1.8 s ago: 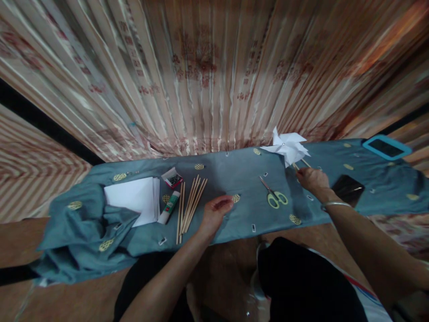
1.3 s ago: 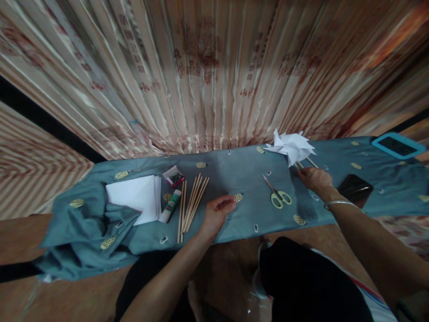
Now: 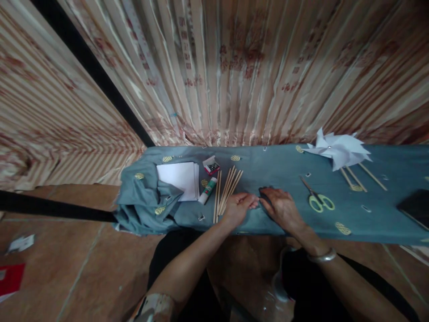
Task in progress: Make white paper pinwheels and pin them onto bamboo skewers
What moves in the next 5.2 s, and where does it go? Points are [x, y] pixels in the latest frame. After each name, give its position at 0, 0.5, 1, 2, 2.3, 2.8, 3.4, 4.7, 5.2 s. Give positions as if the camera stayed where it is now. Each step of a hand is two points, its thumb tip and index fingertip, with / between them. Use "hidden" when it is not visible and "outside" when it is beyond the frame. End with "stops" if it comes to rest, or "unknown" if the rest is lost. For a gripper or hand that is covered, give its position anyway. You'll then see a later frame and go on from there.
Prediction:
square white paper sheet: [180, 178] [180, 178] [180, 178] [180, 178] [180, 178] [180, 178] [180, 178] [194, 191] [276, 183]
right hand: [261, 197]/[260, 191] [257, 197]/[256, 191] [256, 195]/[256, 191] [248, 187]/[244, 186] [240, 183]/[235, 180] [214, 195]/[210, 196] [178, 215]/[183, 221] [212, 209]/[207, 208] [307, 198]/[303, 186]

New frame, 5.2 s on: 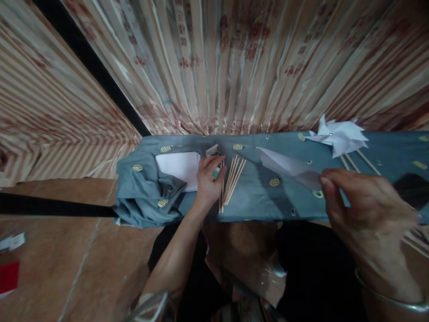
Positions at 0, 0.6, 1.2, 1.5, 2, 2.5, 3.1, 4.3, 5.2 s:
square white paper sheet: [292, 170] [281, 184] [277, 182] [275, 181] [284, 177] [278, 175] [270, 173] [268, 172] [273, 178]
left hand: [225, 166]/[226, 157] [264, 195]/[266, 191] [259, 191]/[265, 180] [266, 202]/[273, 188] [257, 192]/[263, 191] [258, 191]/[260, 177] [267, 206]/[266, 186] [269, 208]/[265, 187] [269, 204]/[266, 187]
right hand: [320, 184]/[318, 172] [292, 198]/[286, 196] [279, 179]/[275, 179] [277, 178]/[273, 178] [288, 203]/[279, 200] [279, 180]/[276, 179] [272, 173]/[268, 168] [268, 181]/[269, 166] [296, 190]/[292, 175]

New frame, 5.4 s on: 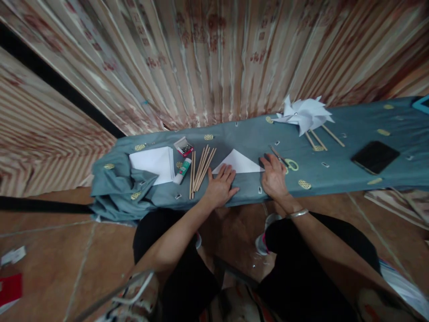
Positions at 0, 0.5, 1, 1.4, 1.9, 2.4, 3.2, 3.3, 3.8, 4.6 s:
square white paper sheet: [237, 163] [234, 164] [234, 164] [235, 165] [225, 162] [229, 160] [249, 171] [248, 172] [248, 180] [247, 175]
left hand: [237, 187]/[236, 172] [231, 199]/[224, 177] [229, 198]/[224, 179] [228, 194]/[224, 178] [232, 168]/[228, 163] [229, 162]/[233, 165] [236, 176]/[229, 159] [230, 178]/[232, 155] [237, 187]/[240, 190] [234, 183]/[232, 168]
right hand: [264, 172]/[258, 159] [255, 179]/[246, 172] [256, 176]/[248, 167] [251, 164]/[249, 161] [240, 180]/[233, 176] [236, 178]/[239, 162] [262, 182]/[250, 176] [262, 183]/[251, 178] [260, 195]/[249, 188] [258, 176]/[257, 170]

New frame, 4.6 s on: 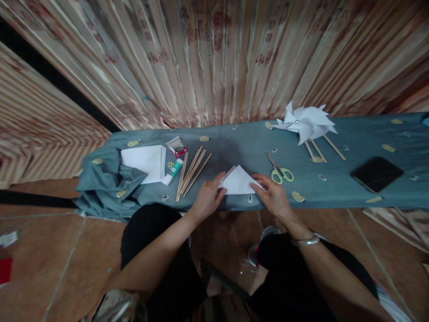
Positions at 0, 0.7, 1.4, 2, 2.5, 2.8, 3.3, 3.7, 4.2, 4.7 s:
left hand: [225, 189]/[224, 173] [240, 212]/[242, 191] [240, 211]/[242, 190] [240, 212]/[241, 191] [238, 211]/[241, 190] [238, 211]/[241, 190] [213, 213]/[217, 194] [207, 213]/[210, 196] [210, 208]/[210, 196] [209, 202]/[212, 193]
right hand: [250, 184]/[250, 177] [249, 181]/[251, 173] [249, 181]/[251, 173] [243, 189]/[250, 173] [265, 189]/[267, 175] [252, 199]/[244, 193] [263, 203]/[255, 194] [267, 201]/[261, 195] [271, 186]/[266, 178] [248, 182]/[250, 182]

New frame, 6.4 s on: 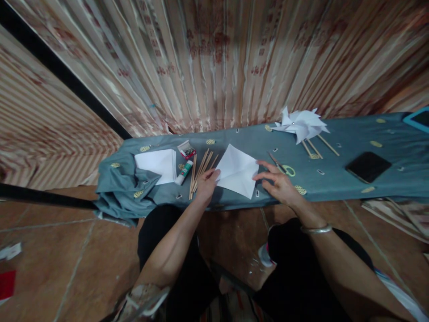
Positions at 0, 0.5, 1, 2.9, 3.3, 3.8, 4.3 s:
square white paper sheet: [236, 171] [240, 168] [237, 154] [238, 140] [238, 141] [237, 142] [242, 144]
green-handled scissors: [282, 167] [280, 166] [276, 167] [257, 181] stops
right hand: [262, 181]/[253, 181] [279, 170]/[278, 165] [277, 169]/[278, 167] [258, 185]/[245, 181] [255, 187]/[244, 181] stops

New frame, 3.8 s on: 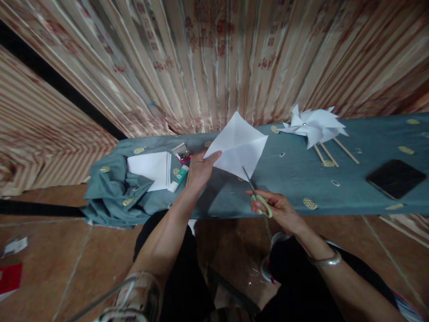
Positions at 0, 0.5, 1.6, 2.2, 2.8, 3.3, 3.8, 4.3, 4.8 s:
square white paper sheet: [237, 147] [243, 150] [247, 157] [247, 157] [247, 158] [236, 156] [249, 192] [264, 164] [241, 163]
green-handled scissors: [256, 196] [257, 195] [259, 194] [258, 193] [258, 194] [300, 185] [280, 182] [288, 170] [269, 169]
left hand: [220, 153]/[218, 153] [224, 156]/[223, 157] [230, 161]/[228, 161] [230, 162]/[228, 161] [230, 161]/[228, 161] [221, 160]/[219, 159] [239, 184]/[234, 185] [256, 188]/[245, 164] [241, 175]/[236, 168]
right hand: [253, 203]/[244, 194] [254, 201]/[245, 194] [255, 198]/[250, 201] [254, 198]/[248, 198] [254, 198]/[248, 201] [288, 191]/[282, 183] [267, 190]/[271, 180] [267, 174]/[277, 169] [252, 174]/[259, 168]

